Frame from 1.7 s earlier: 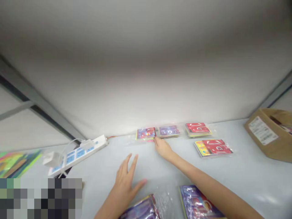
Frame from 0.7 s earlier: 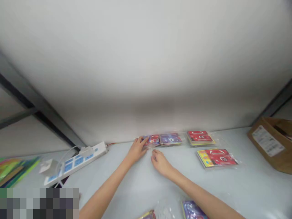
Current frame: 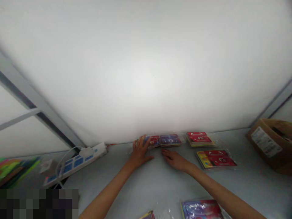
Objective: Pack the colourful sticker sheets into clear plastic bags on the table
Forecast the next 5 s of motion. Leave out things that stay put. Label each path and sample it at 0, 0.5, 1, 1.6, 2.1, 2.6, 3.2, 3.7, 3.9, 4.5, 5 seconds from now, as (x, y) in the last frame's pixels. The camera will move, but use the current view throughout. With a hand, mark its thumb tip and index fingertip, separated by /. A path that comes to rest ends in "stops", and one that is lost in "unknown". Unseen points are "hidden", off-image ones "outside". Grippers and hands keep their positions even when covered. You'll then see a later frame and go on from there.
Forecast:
purple sticker stack: (148, 216) (148, 216) (148, 216) (148, 216) (148, 216) outside outside (148, 192) (149, 189) (144, 185) (149, 179)
clear plastic bag: (161, 212) (161, 212) (161, 212) (161, 212) (161, 212) outside (153, 216) (149, 191) (150, 189) (144, 186) (145, 181)
left hand: (153, 156)/(151, 138) (154, 157)/(152, 140) (149, 153)/(146, 137) (146, 152)/(142, 138) (127, 194)/(126, 173) outside/(131, 218) outside/(139, 187) (140, 197)/(140, 168) (140, 197)/(140, 168) (137, 196)/(132, 168) (131, 187)/(133, 183)
right hand: (166, 158)/(160, 155) (160, 162)/(152, 161) (157, 160)/(151, 161) (177, 173)/(171, 166) (219, 209)/(207, 204) outside (161, 193)/(158, 190) (156, 178)/(153, 177) (155, 179)/(155, 177) (153, 176)/(156, 177) (160, 171)/(162, 174)

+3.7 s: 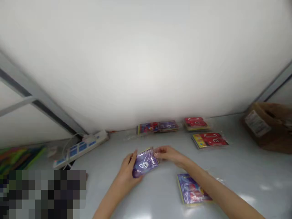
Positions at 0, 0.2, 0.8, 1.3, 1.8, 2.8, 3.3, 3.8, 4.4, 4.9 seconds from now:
purple sticker stack: (145, 162) (147, 162) (143, 161) (148, 156) (150, 150) (161, 140) (156, 140) (150, 141) stops
clear plastic bag: (146, 162) (147, 162) (143, 162) (145, 158) (136, 154) (129, 156) (119, 150) (119, 158) (137, 173) (157, 173)
left hand: (140, 173)/(139, 149) (140, 172)/(139, 149) (137, 172)/(132, 150) (131, 165)/(133, 163) (122, 154)/(121, 163) (118, 155)/(117, 154) (99, 155)/(98, 155) (100, 159)/(98, 160) (123, 161)/(122, 171) (146, 158)/(148, 152)
right hand: (154, 156)/(151, 156) (153, 157)/(153, 156) (151, 155)/(153, 156) (157, 151)/(159, 153) (156, 145)/(158, 148) (167, 135)/(167, 137) unknown

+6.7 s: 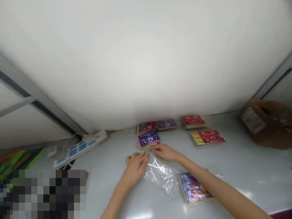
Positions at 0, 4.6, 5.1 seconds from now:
clear plastic bag: (161, 173) (144, 150) (144, 150)

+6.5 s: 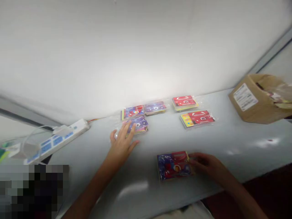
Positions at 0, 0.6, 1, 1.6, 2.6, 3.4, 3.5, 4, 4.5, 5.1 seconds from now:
red and blue sticker stack: (175, 165) (165, 153) (151, 134) (148, 131) (136, 129) (149, 136) (150, 136) (155, 136) (168, 122) (158, 121)
clear plastic bag: (131, 130) (117, 136) stops
clear plastic bag: (179, 165) (168, 152) (155, 133) (152, 131) (143, 130) (150, 136) (151, 137) (153, 137) (137, 128) (162, 121)
left hand: (138, 141)/(137, 127) (161, 166)/(163, 139) (145, 142)/(152, 121) (142, 136)/(153, 118) (127, 134)/(140, 116) (138, 141)/(150, 122) (139, 142)/(151, 123) (140, 146)/(149, 125) (116, 140)/(121, 119) (153, 131)/(153, 110)
right hand: (190, 161)/(187, 157) (174, 148)/(172, 151) (163, 129)/(156, 131) (161, 125)/(154, 126) (156, 131)/(156, 137) (161, 133)/(152, 129) (160, 133)/(152, 130) (163, 132)/(158, 129) (175, 121)/(174, 122) (167, 119)/(166, 121)

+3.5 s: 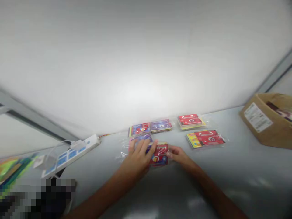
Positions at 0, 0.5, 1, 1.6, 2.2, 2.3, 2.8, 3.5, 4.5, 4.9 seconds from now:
red and blue sticker stack: (157, 155) (162, 155) (176, 140) (166, 139) (168, 139) (168, 139) (164, 137) stops
clear plastic bag: (158, 155) (159, 156) (145, 146) (169, 139) (173, 138) (173, 138) (169, 140) stops
left hand: (146, 162)/(157, 143) (146, 166)/(156, 145) (124, 158)/(131, 138) (159, 150)/(160, 129) (162, 143)/(163, 132) (162, 144)/(163, 132) (171, 163)/(177, 149) (177, 174)/(179, 157) (166, 194)/(159, 170) (153, 180)/(151, 163)
right hand: (166, 154)/(159, 149) (170, 152)/(165, 149) (182, 141)/(181, 142) (174, 138)/(173, 140) (186, 136)/(181, 134) (189, 137)/(185, 135) (187, 157)/(184, 154) (178, 154)/(175, 150) (176, 161)/(173, 157) (182, 165)/(177, 161)

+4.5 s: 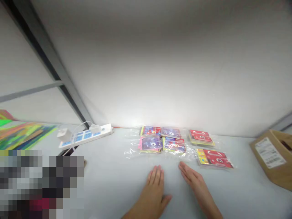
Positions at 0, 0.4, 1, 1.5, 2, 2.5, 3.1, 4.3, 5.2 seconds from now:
red and yellow sticker stack: (214, 158) (214, 158) (214, 158) (212, 154) (217, 154) (215, 154) (219, 151) (212, 148) (235, 154)
clear plastic bag: (216, 158) (216, 158) (216, 158) (214, 154) (217, 155) (214, 154) (214, 150) (200, 140) (195, 128)
left hand: (169, 196)/(165, 172) (158, 179)/(159, 163) (163, 186)/(167, 168) (197, 176)/(190, 165) (206, 155)/(211, 163) (204, 153)/(204, 154) (212, 150)/(215, 162) (195, 143)/(197, 145) (182, 125)/(184, 131)
right hand: (186, 167)/(181, 164) (192, 172)/(186, 168) (237, 165)/(232, 161) (227, 156)/(222, 157) (227, 156)/(220, 159) (223, 158)/(216, 158) (225, 157)/(216, 156) (219, 153)/(210, 152) (241, 158)/(243, 159)

